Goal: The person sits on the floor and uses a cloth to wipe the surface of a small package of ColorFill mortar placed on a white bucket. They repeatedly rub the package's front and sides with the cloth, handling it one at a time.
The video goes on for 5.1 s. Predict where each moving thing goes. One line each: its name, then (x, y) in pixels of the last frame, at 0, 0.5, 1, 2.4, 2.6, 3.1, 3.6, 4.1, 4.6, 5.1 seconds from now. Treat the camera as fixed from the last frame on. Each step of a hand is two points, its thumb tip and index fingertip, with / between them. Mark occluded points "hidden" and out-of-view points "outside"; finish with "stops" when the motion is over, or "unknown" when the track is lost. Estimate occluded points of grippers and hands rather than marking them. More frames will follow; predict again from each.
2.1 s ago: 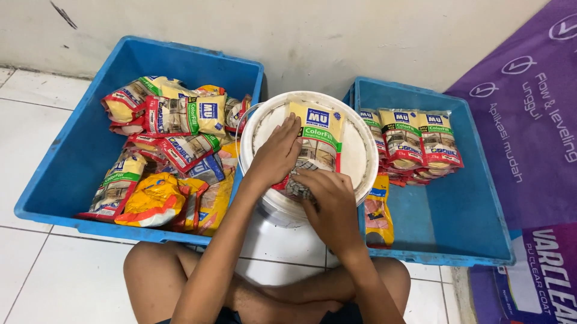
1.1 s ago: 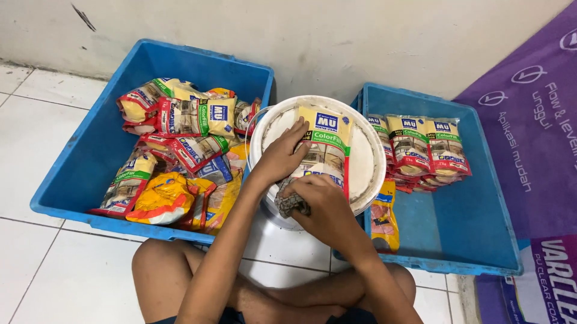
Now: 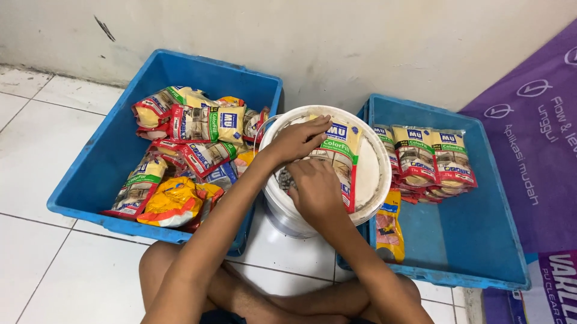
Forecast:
grey checkered cloth: (287, 179) (290, 182) (339, 154) (327, 149) (325, 161) (319, 129) (319, 129) (311, 135) (312, 115) (334, 155)
left hand: (322, 136)/(333, 123) (323, 135)/(334, 124) (321, 134)/(332, 124) (313, 157)/(322, 129) (313, 156)/(325, 132) (319, 162)/(325, 153) (315, 168)/(324, 157) stops
right hand: (291, 189)/(288, 170) (294, 188)/(289, 173) (344, 164)/(337, 146) (326, 158)/(317, 134) (314, 172)/(320, 144) (326, 137)/(323, 119) (324, 135)/(310, 122) (314, 137)/(304, 129) (317, 120)/(309, 107) (338, 163)/(330, 148)

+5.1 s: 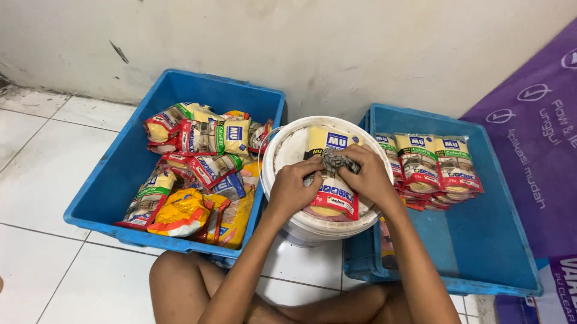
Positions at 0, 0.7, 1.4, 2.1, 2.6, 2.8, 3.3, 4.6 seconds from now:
grey checkered cloth: (336, 163) (332, 148) (344, 164) (353, 148) (355, 152) (356, 149) (351, 154) (346, 179)
right hand: (340, 170)/(332, 156) (336, 155)/(331, 143) (346, 173)/(337, 159) (354, 158)/(352, 147) (356, 160)/(354, 148) (354, 159)/(353, 147) (350, 162)/(348, 149) (347, 185)/(347, 172)

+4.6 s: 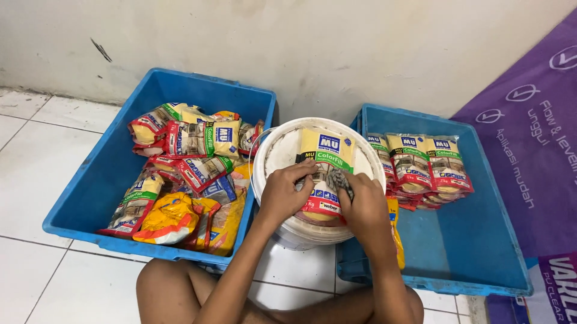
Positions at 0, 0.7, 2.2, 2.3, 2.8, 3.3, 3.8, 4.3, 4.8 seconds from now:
grey checkered cloth: (339, 182) (348, 151) (345, 158) (344, 149) (344, 158) (326, 184) (348, 166) (330, 211) (305, 206)
left hand: (307, 179)/(319, 171) (307, 178)/(319, 170) (308, 178)/(319, 169) (308, 177)/(319, 170) (308, 176)/(319, 169) (308, 176)/(319, 169) (306, 176)/(319, 169) (308, 176)/(318, 165) (291, 159)/(312, 152)
right hand: (340, 188)/(340, 175) (349, 159)/(351, 147) (347, 167)/(345, 153) (346, 158)/(345, 145) (343, 165)/(344, 154) (329, 194)/(327, 180) (348, 174)/(351, 165) (337, 222)/(334, 202) (312, 211)/(297, 194)

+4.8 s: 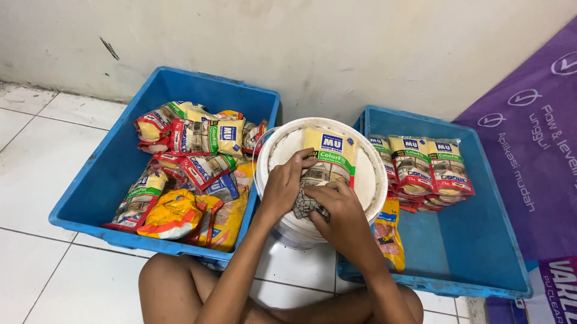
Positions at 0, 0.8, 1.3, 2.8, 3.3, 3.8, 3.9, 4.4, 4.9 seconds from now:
grey checkered cloth: (307, 203) (291, 209) (292, 209) (308, 135) (315, 130) (319, 134) (325, 128) (306, 139) (350, 132)
left hand: (294, 156)/(315, 150) (282, 149)/(311, 144) (278, 141)/(310, 144) (300, 160)/(314, 182) (300, 161)/(313, 183) (302, 161)/(314, 183) (302, 162)/(313, 184) (304, 163)/(315, 185) (306, 163)/(315, 185)
right hand: (314, 209)/(300, 191) (295, 214)/(291, 207) (295, 216)/(289, 207) (312, 141)/(309, 130) (318, 137)/(316, 128) (322, 142)/(317, 130) (325, 134)/(321, 125) (308, 144)/(303, 133) (355, 138)/(352, 132)

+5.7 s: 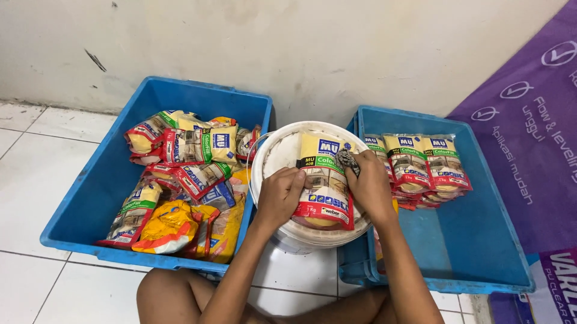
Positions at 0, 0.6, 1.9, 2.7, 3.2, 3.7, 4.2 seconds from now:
grey checkered cloth: (347, 161) (342, 151) (348, 172) (350, 181) (353, 204) (352, 219) (320, 215)
left hand: (302, 170)/(310, 191) (304, 172)/(309, 179) (306, 174)/(313, 168) stops
right hand: (346, 170)/(348, 159) (342, 161)/(341, 151) (348, 178)/(347, 172) (348, 187)/(345, 178) (355, 208)/(346, 199) (351, 227)/(353, 228) (325, 229)/(315, 203)

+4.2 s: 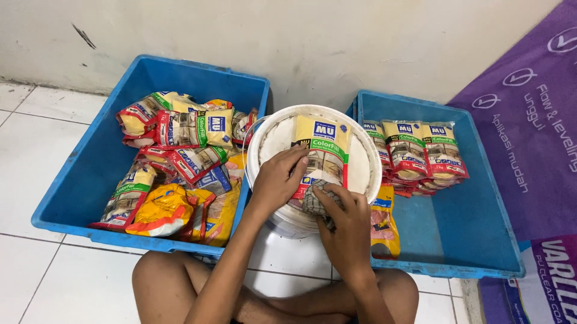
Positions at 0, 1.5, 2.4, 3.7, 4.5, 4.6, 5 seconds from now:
grey checkered cloth: (318, 201) (297, 198) (360, 204) (318, 213) (312, 209) (310, 211) (337, 187)
left hand: (306, 160)/(310, 151) (295, 141)/(310, 153) (305, 155)/(313, 158) (319, 173)/(311, 149) (319, 170)/(309, 150) (318, 170)/(310, 151) (307, 159)/(311, 152)
right hand: (323, 215)/(313, 188) (307, 191)/(296, 183) (361, 206)/(359, 192) (314, 214)/(323, 204) (306, 208)/(315, 203) (303, 215)/(312, 204) (334, 193)/(336, 177)

